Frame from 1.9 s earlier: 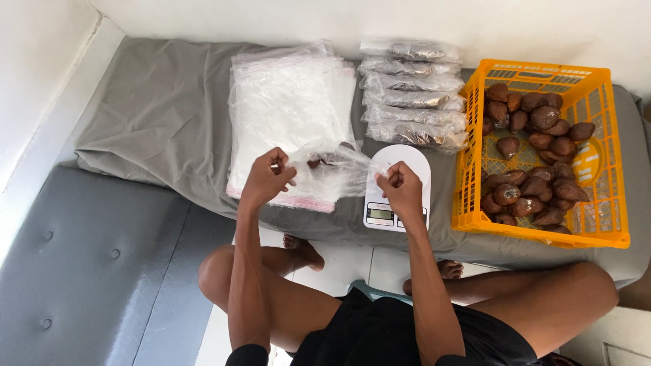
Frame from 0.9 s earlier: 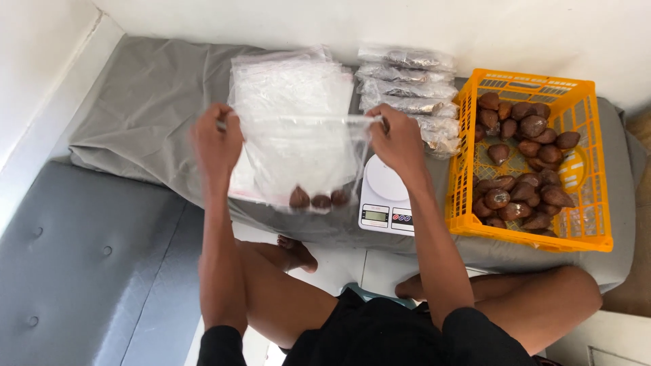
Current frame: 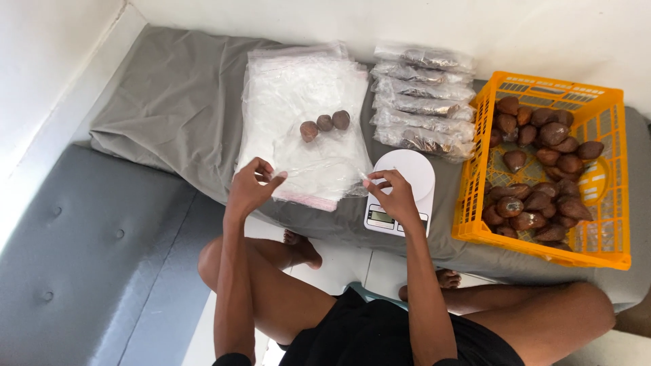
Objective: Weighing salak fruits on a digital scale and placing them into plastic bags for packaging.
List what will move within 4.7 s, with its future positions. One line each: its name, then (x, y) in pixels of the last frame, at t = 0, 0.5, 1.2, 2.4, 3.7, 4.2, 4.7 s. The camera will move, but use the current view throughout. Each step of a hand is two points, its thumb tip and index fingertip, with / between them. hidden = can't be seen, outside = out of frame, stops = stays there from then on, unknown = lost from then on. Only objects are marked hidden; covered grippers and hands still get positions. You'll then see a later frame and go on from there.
left hand: (283, 177)/(271, 175) (297, 182)/(295, 173) (278, 173)/(276, 169) (265, 159)/(264, 142) (269, 150)/(264, 150) (288, 157)/(279, 161) (290, 161)/(284, 164)
right hand: (367, 184)/(369, 178) (367, 192)/(374, 188) (384, 180)/(387, 180) (372, 185)/(377, 171) (378, 186)/(383, 187) (378, 183)/(388, 191) (367, 207)/(370, 200)

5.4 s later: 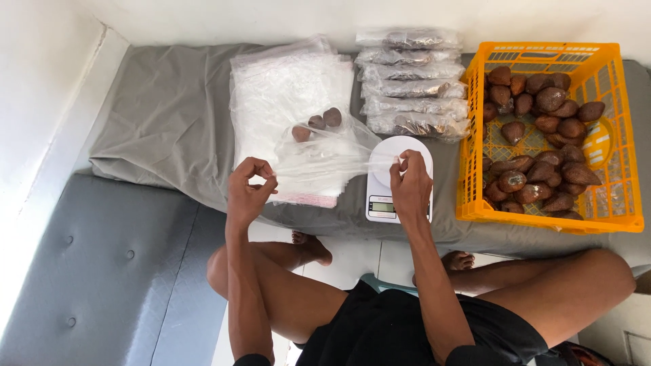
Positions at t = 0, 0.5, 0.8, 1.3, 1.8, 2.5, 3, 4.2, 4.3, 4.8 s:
clear plastic bag with three salak fruits: (319, 147) (315, 142) (314, 142) (314, 137) (297, 138) (283, 125) (308, 173) (303, 161) stops
left hand: (274, 177)/(271, 175) (245, 155)/(237, 152) (259, 156)/(246, 157) (241, 161)/(235, 158) (174, 97)/(197, 88) (211, 153)/(219, 148) (292, 235)/(287, 234) (279, 158)/(278, 159) (280, 158)/(279, 158) (286, 147)/(280, 136)
right hand: (401, 162)/(403, 159) (373, 166)/(382, 154) (380, 158)/(391, 153) (385, 148)/(392, 149) (386, 68)/(368, 57) (381, 114)/(358, 109) (385, 207)/(372, 194) (307, 165)/(296, 142) (305, 167)/(293, 138) (307, 167)/(304, 140)

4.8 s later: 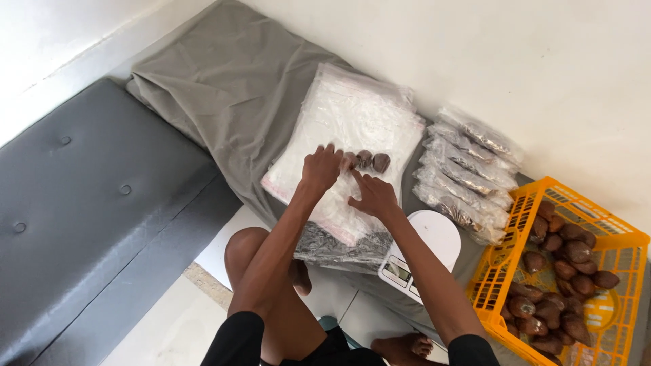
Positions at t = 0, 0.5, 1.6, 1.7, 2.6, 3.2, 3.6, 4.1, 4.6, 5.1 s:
left hand: (337, 170)/(337, 158) (331, 150)/(334, 131) (341, 165)/(341, 145) (342, 166)/(341, 147) (338, 178)/(349, 158) (340, 176)/(348, 157) (344, 162)/(344, 140) (341, 162)/(343, 149) (339, 170)/(346, 155) (337, 174)/(347, 163)
right hand: (347, 199)/(355, 172) (386, 165)/(390, 155) (388, 167)/(385, 152) (388, 169)/(385, 154) (387, 174)/(386, 162) (385, 175)/(386, 164) (389, 158)/(390, 144) (389, 165)/(388, 153) (387, 170)/(387, 155) (386, 171)/(389, 168)

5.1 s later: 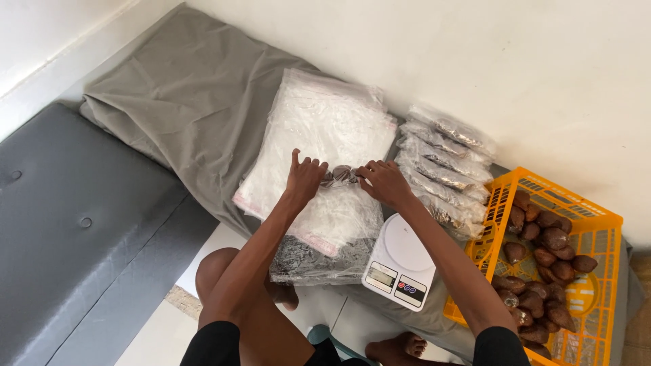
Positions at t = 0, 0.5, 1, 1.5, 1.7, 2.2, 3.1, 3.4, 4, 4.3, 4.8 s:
clear plastic bag with three salak fruits: (334, 200) (332, 202) (329, 205) (329, 206) (327, 207) (328, 209) (328, 210) (328, 210) (330, 211) stops
left hand: (310, 185)/(319, 173) (324, 192)/(314, 182) (299, 182)/(310, 173) (319, 190)/(310, 180) (308, 184)/(310, 180) (290, 184)/(292, 168) (288, 183)/(289, 171) (286, 186)/(289, 175) (286, 195)/(289, 190) stops
right hand: (359, 178)/(362, 175) (365, 183)/(361, 179) (359, 191)/(357, 173) (357, 195)/(354, 175) (357, 197)/(355, 176) (359, 199)/(357, 179) (360, 200)/(359, 180) (361, 201)/(358, 180) (364, 205)/(362, 187) (362, 202)/(363, 189) (364, 208)/(362, 200)

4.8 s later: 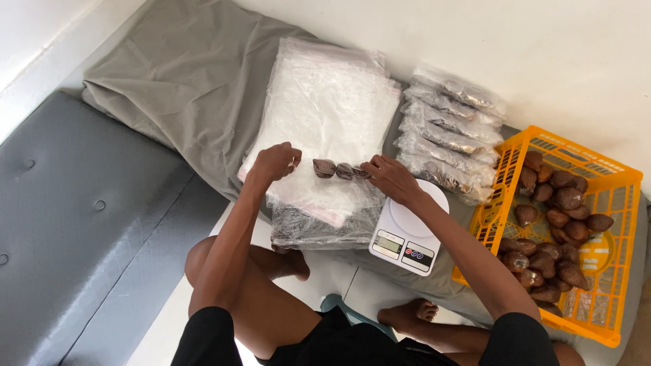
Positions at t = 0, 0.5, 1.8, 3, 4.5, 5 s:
left hand: (290, 169)/(292, 167) (299, 173)/(293, 176) (298, 167)/(300, 156) (299, 173)/(301, 168) stops
right hand: (369, 178)/(366, 171) (368, 183)/(364, 176) (369, 175)/(369, 157) (373, 185)/(371, 184) (371, 194)/(372, 180) (374, 187)/(369, 176)

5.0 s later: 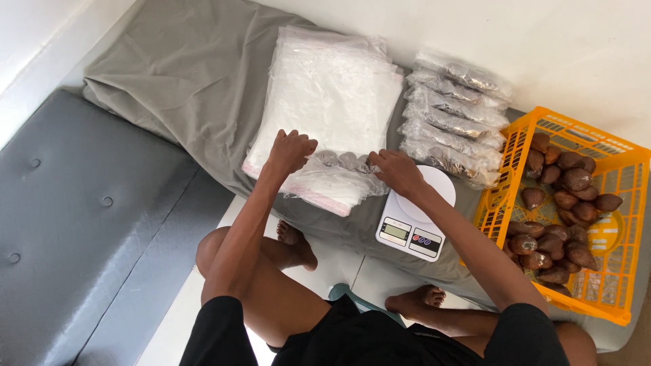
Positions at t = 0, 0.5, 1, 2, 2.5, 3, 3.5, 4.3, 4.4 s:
clear plastic bag with three salak fruits: (340, 170) (340, 171) (338, 174) (340, 176) (337, 183) (338, 188) (336, 195) (359, 206) (371, 207)
left hand: (302, 160)/(305, 154) (302, 168)/(303, 161) (300, 171)/(302, 161) (301, 169)/(306, 158) (302, 177)/(309, 170) (301, 175)/(307, 172) (296, 188)/(303, 178) (312, 203)/(325, 182) (326, 189)/(337, 179)
right hand: (378, 174)/(373, 163) (380, 179)/(377, 172) (376, 179)/(373, 168) (378, 188)/(376, 175) (372, 200)/(371, 189) (372, 197)/(369, 178) (375, 205)/(374, 193) (419, 233)/(413, 220) (432, 231)/(418, 213)

